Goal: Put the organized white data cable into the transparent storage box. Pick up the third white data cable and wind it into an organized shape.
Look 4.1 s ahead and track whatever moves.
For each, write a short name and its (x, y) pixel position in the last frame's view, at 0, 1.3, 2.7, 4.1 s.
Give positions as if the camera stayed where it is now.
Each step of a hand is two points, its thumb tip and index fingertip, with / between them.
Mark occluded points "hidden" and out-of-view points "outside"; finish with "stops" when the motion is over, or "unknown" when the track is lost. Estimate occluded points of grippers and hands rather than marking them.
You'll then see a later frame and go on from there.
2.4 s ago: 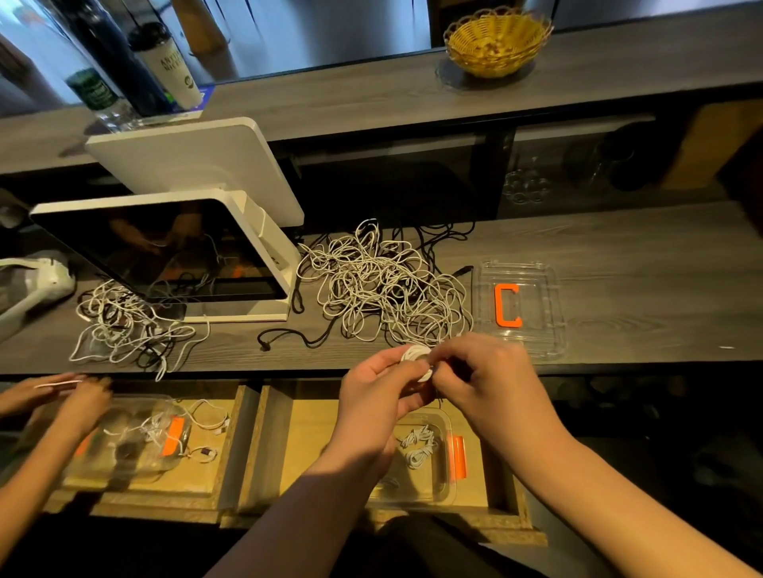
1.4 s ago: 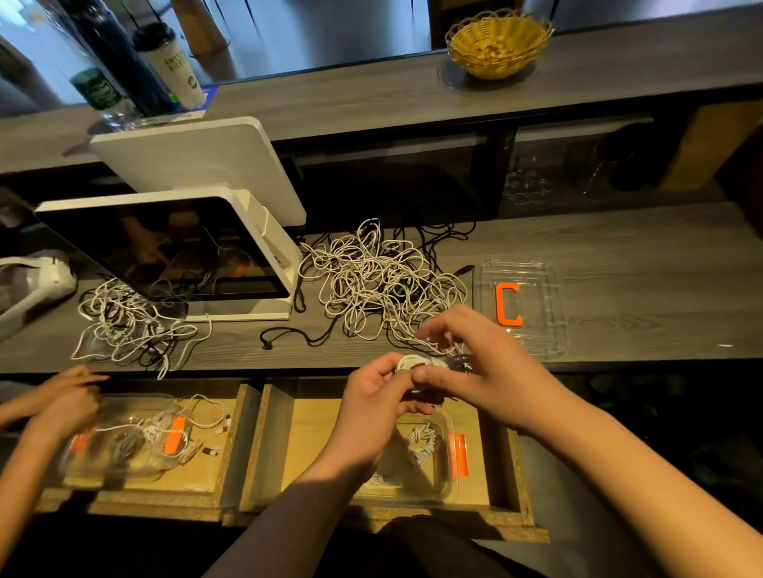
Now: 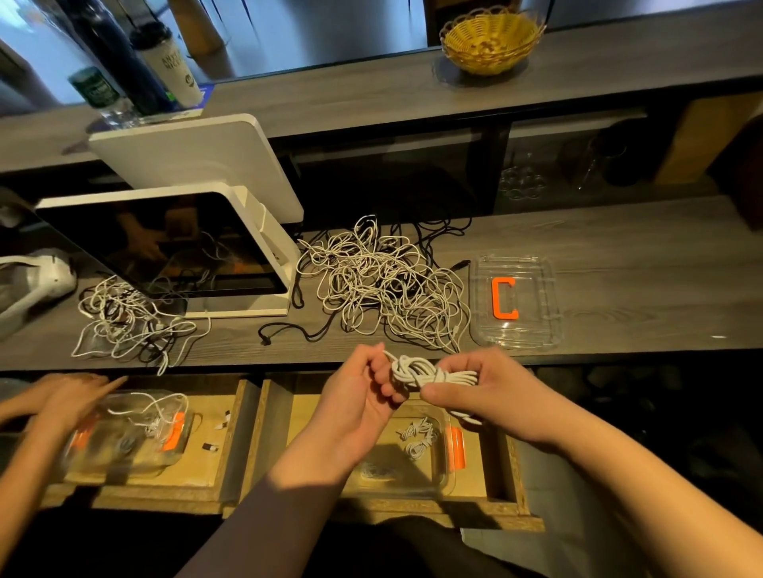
coiled white data cable: (429, 374) (410, 408) (367, 449) (367, 449)
left hand: (386, 348)/(371, 369) (385, 410)/(378, 401) (395, 342)/(410, 331) (382, 264)/(382, 290)
right hand: (419, 394)/(425, 400) (401, 421)/(407, 413) (433, 357)/(427, 346) (406, 282)/(398, 282)

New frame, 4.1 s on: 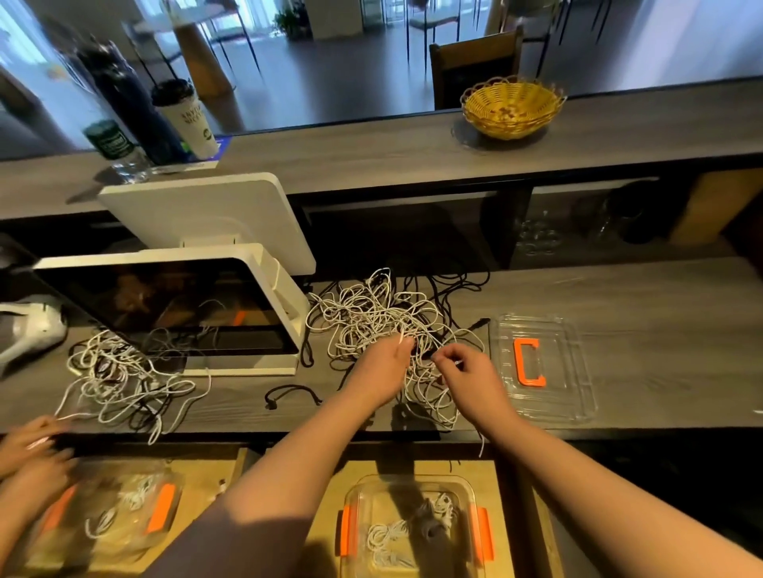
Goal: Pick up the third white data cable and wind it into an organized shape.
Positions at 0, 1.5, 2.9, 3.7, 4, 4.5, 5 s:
white data cable: (423, 364) (390, 324) (362, 272) (346, 314) (327, 327) (327, 338) (350, 337)
left hand: (412, 334)/(412, 362) (352, 339)/(365, 341) (319, 345)/(335, 339) (323, 304)/(348, 304) (329, 332)/(336, 308) (302, 302)/(300, 340) (357, 324)/(337, 298)
right hand: (439, 354)/(430, 354) (402, 300)/(397, 304) (386, 215)/(388, 211) (391, 276)/(365, 276) (402, 275)/(393, 281) (419, 301)/(415, 301) (387, 312)/(397, 321)

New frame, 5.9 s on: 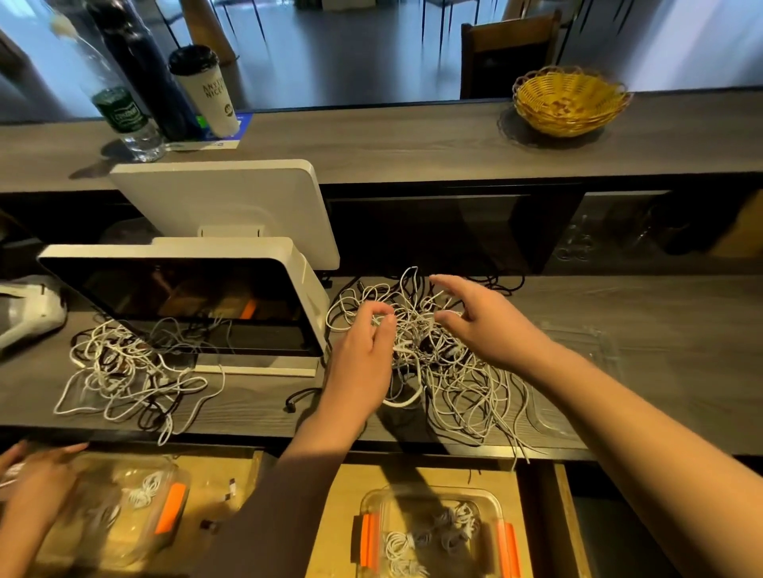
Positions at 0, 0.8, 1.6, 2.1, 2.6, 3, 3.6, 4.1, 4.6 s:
white data cable: (405, 375) (510, 416) (519, 449) (529, 465) (471, 440) (424, 458) (418, 492) (439, 532) (459, 535)
left hand: (392, 312)/(396, 312) (436, 375)/(440, 373) (506, 419)/(511, 406) (547, 448)/(552, 434) (443, 401)/(500, 386) (398, 402)/(449, 377) (422, 394)/(466, 382) (484, 436)/(531, 525) (502, 515)/(522, 539)
right hand: (432, 313)/(427, 274) (500, 425)/(501, 424) (526, 456)/(526, 479) (540, 452)/(527, 473) (497, 456)/(483, 497) (445, 484)/(449, 537) (404, 547)/(421, 576) (449, 500)/(455, 480) (486, 476)/(509, 459)

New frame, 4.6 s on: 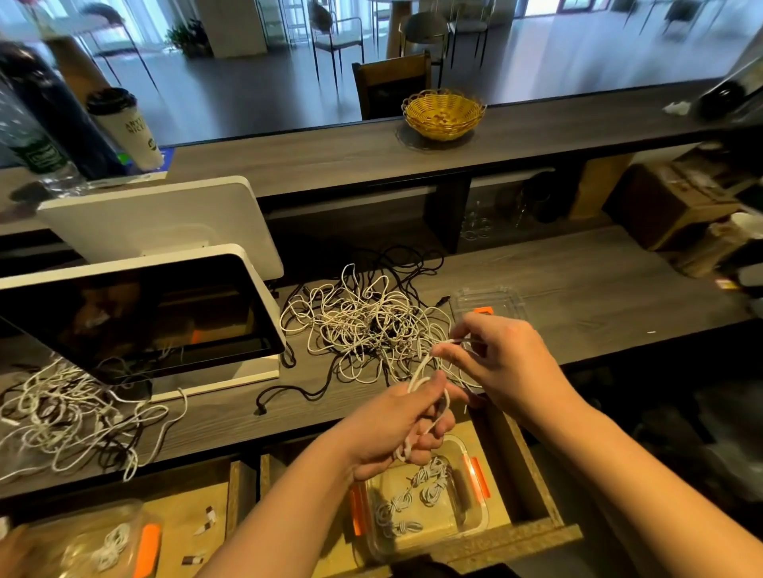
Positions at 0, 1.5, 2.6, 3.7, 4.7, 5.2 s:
white data cable: (424, 399) (396, 341) (429, 339) (410, 355) (394, 361) (394, 360)
left hand: (449, 372)/(468, 395) (362, 304)/(393, 286) (419, 298)/(456, 316) (411, 324)/(435, 330) (377, 317)/(411, 329) (366, 320)/(393, 310)
right hand: (432, 348)/(447, 341) (426, 368)/(421, 375) (422, 358)/(421, 361) (434, 323)/(436, 335) (446, 342)/(444, 367) (416, 386)/(430, 415)

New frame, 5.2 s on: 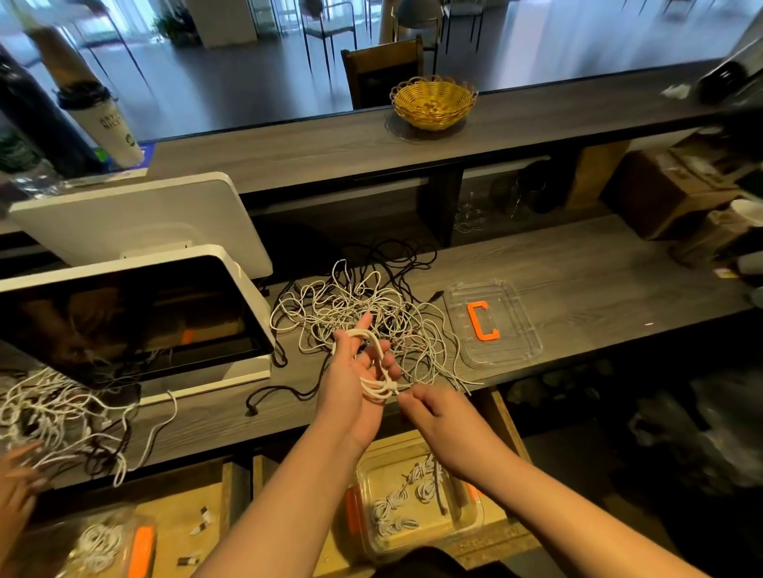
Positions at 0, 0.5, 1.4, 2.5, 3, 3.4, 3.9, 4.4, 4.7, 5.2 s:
white data cable: (374, 367) (361, 365) (424, 415) (417, 386) (414, 386) (404, 412) (418, 425) (413, 396) (431, 394) (457, 405)
left hand: (343, 327)/(373, 315) (345, 329)/(372, 316) (444, 392)/(439, 429) (382, 348)/(427, 358) (422, 341)/(458, 343) (298, 387)/(320, 371) (420, 377)/(404, 421) (393, 360)/(396, 391) (409, 343)/(395, 395) (451, 363)/(423, 415)
right hand: (398, 394)/(412, 425) (381, 432)/(391, 450) (423, 388)/(437, 393) (401, 405)/(402, 434) (398, 416)/(405, 437) (406, 447)/(400, 449) (417, 440)/(420, 452) (424, 419)/(437, 441) (408, 439)/(421, 452) (460, 356)/(461, 356)

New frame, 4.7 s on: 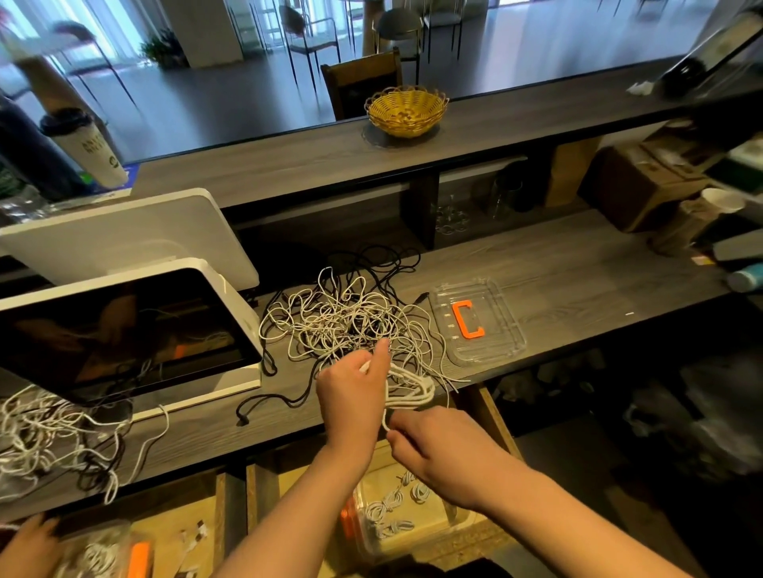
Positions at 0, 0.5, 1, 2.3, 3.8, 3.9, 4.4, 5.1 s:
white data cable: (405, 387) (430, 397) (411, 373) (430, 393) (420, 385) (423, 386) (432, 382) (420, 369)
left hand: (384, 341)/(371, 391) (423, 356)/(398, 408) (394, 343)/(389, 403) (406, 368)/(429, 410) (417, 367)/(420, 398) (426, 378)/(424, 404) (443, 383)/(437, 385) (431, 375)/(429, 368)
right hand: (383, 431)/(396, 443) (432, 349)/(436, 351) (407, 418)/(404, 418) (412, 380)/(427, 380) (417, 354)/(425, 378) (421, 354)/(430, 378) (431, 357)/(433, 377) (428, 347)/(417, 363)

